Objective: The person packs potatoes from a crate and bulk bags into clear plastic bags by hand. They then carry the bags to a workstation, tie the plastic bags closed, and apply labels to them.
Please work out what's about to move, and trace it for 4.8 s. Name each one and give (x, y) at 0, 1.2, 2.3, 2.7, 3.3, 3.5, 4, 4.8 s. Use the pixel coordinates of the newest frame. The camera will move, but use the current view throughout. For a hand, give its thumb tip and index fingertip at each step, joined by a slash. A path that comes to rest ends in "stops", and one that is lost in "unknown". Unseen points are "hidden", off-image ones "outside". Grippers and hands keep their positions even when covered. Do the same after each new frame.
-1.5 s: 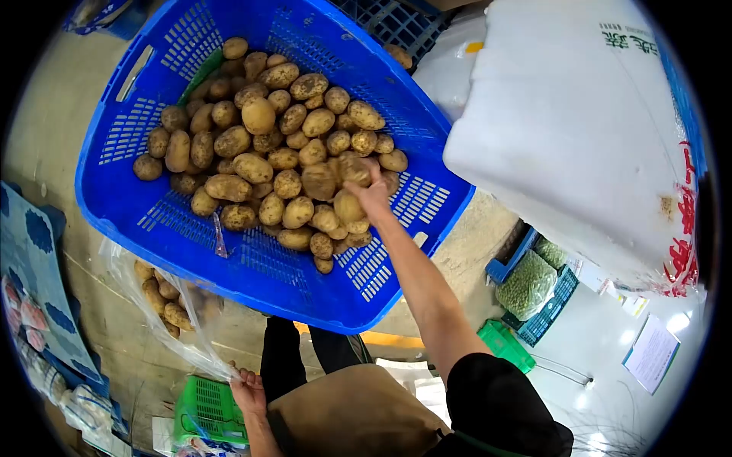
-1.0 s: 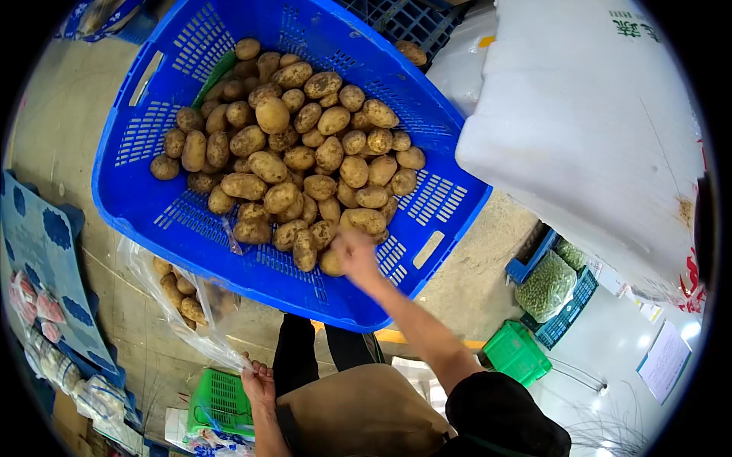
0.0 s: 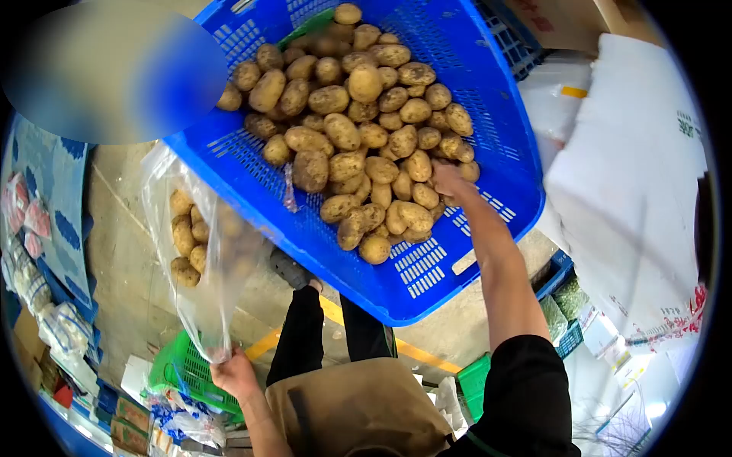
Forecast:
open clear plastic bag of potatoes: (199, 242) (216, 258) (204, 251) (207, 248) (204, 242) (204, 245) (188, 247) (192, 250)
left hand: (213, 358)/(208, 344) (213, 350)/(207, 330) (214, 352)/(207, 332) (214, 352)/(208, 332) (223, 344)/(217, 324) (222, 346)/(216, 327) (217, 350)/(212, 332) (218, 361)/(212, 341)
right hand: (435, 185)/(434, 161) (413, 196)/(420, 186) (281, 319)/(290, 253) (396, 199)/(404, 187) (377, 202)/(392, 196) (383, 206)/(394, 205) (409, 206)/(407, 203) (262, 270)/(256, 252)

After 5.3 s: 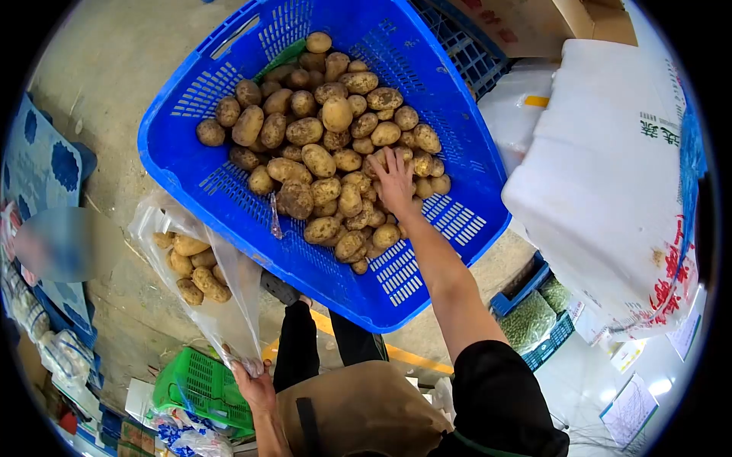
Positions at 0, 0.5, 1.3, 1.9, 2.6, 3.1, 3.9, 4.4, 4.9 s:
open clear plastic bag of potatoes: (200, 272) (199, 273) (201, 275) (206, 273) (209, 259) (191, 263) (221, 407) outside outside
handful of tan potatoes: hidden hidden (392, 189) (390, 206) hidden hidden hidden hidden hidden
left hand: (231, 364)/(226, 346) (236, 357)/(230, 341) (239, 349)/(234, 334) (233, 355)/(228, 341) (215, 370)/(217, 353) (206, 378)/(218, 379) outside unknown
right hand: (387, 183)/(371, 156) (379, 220)/(376, 198) (394, 199)/(397, 182) (382, 208)/(397, 180) (163, 244)/(156, 198) (139, 298)/(153, 296) outside unknown

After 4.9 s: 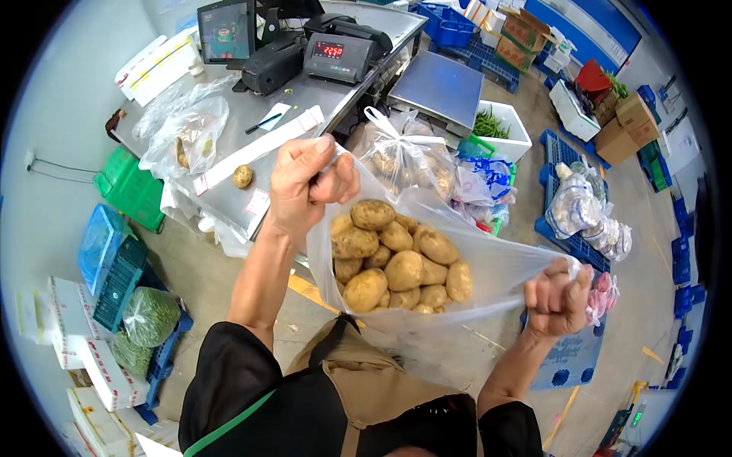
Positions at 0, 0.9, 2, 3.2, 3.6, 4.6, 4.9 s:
open clear plastic bag of potatoes: (403, 263) (368, 228) (372, 227) (372, 227) (372, 227) hidden hidden
left hand: (319, 134)/(338, 185) (300, 139)/(321, 162) (346, 213)/(342, 197) (378, 296)/(393, 286) (389, 402)/(400, 400) outside outside
right hand: (576, 288)/(551, 267) (475, 223)/(442, 209) (367, 223)/(376, 197) (368, 311)/(376, 299) (365, 390)/(375, 386) outside (372, 447)/(369, 447)

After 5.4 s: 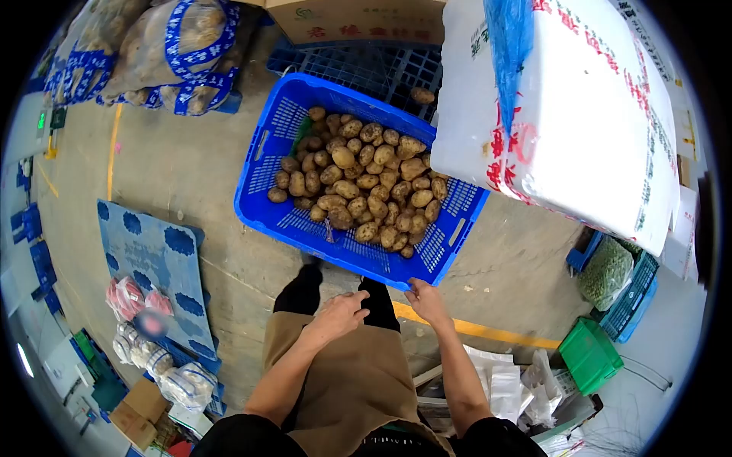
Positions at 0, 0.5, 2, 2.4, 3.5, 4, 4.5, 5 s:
round smooth potato: hidden hidden (322, 209) (317, 211) (313, 208) (312, 215) (302, 218) (301, 219)
left hand: (366, 313)/(365, 295) (343, 252)/(346, 246) (326, 211)/(330, 203) (320, 199)/(328, 207) (318, 195)/(326, 203) (326, 206)/(325, 188) (316, 207)/(324, 197) (311, 207)/(322, 200)
right hand: (407, 293)/(410, 283) (387, 180)/(400, 174) (365, 196)/(373, 199) (358, 189)/(375, 190) (356, 189)/(373, 190) (331, 204)/(342, 190) (370, 202)/(370, 195) (382, 197)/(379, 198)

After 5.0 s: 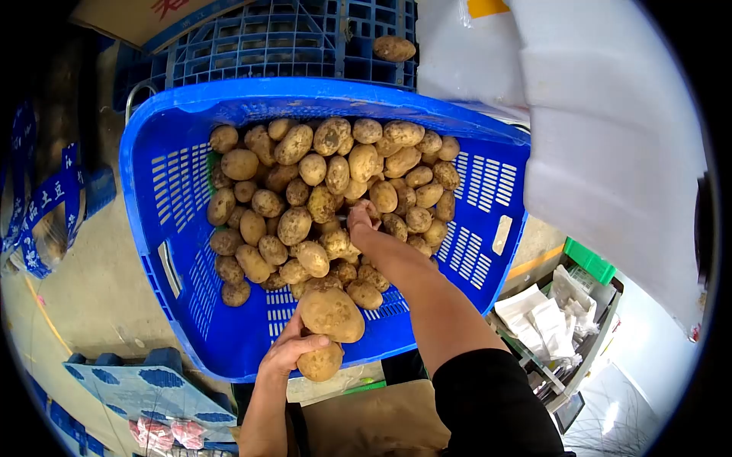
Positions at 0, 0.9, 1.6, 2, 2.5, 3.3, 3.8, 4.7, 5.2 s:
round smooth potato: (319, 360) (303, 354) (309, 350) (311, 352) (318, 356) (302, 356) (317, 356) (410, 428) outside
large oval potato: (332, 314) (313, 303) (317, 303) (322, 304) (334, 309) (316, 310) (333, 312) (427, 394) (515, 452)
dirt-speckled oblong potato: hidden hidden hidden hidden hidden hidden (377, 190) (467, 391) (534, 446)
left hand: (326, 341)/(319, 297) (302, 331)/(311, 295) (307, 329)/(314, 295) (311, 328)/(318, 296) (318, 337)/(334, 307) (296, 338)/(321, 308) (316, 337)/(336, 312) (432, 411)/(417, 371) outside
right hand: (375, 219)/(371, 221) (392, 266)/(381, 244) (373, 284)/(367, 253) (394, 192)/(378, 189) (305, 253)/(305, 220) (406, 173)/(419, 177) (381, 195)/(402, 177) (489, 388)/(436, 364) (548, 427)/(543, 435)

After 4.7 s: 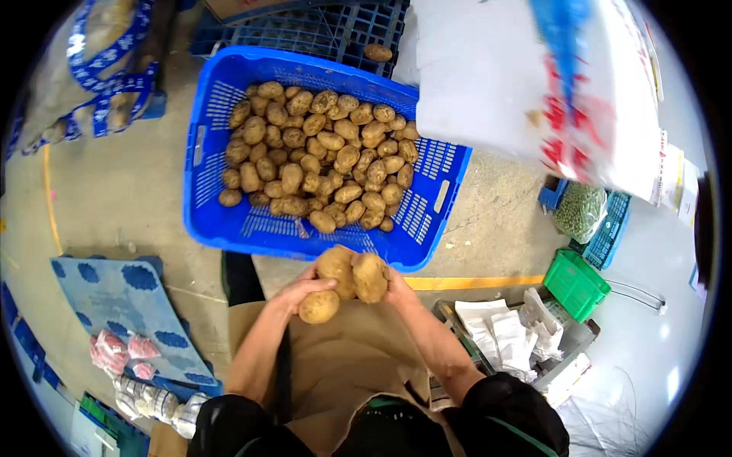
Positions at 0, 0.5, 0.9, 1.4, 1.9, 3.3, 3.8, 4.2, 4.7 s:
open clear plastic bag of potatoes: hidden (448, 437) (448, 437) (448, 437) outside outside outside hidden hidden
round smooth potato: (318, 306) outside outside outside hidden hidden hidden hidden hidden
large oval potato: (336, 270) (419, 386) outside outside outside hidden hidden hidden hidden
dirt-speckled oblong potato: (369, 278) (449, 402) outside outside outside hidden hidden hidden hidden
left hand: (336, 282)/(336, 258) (416, 454)/(421, 409) outside/(426, 448) outside outside outside outside outside unknown
right hand: (383, 266)/(351, 251) (466, 381)/(455, 381) outside outside outside outside outside outside unknown

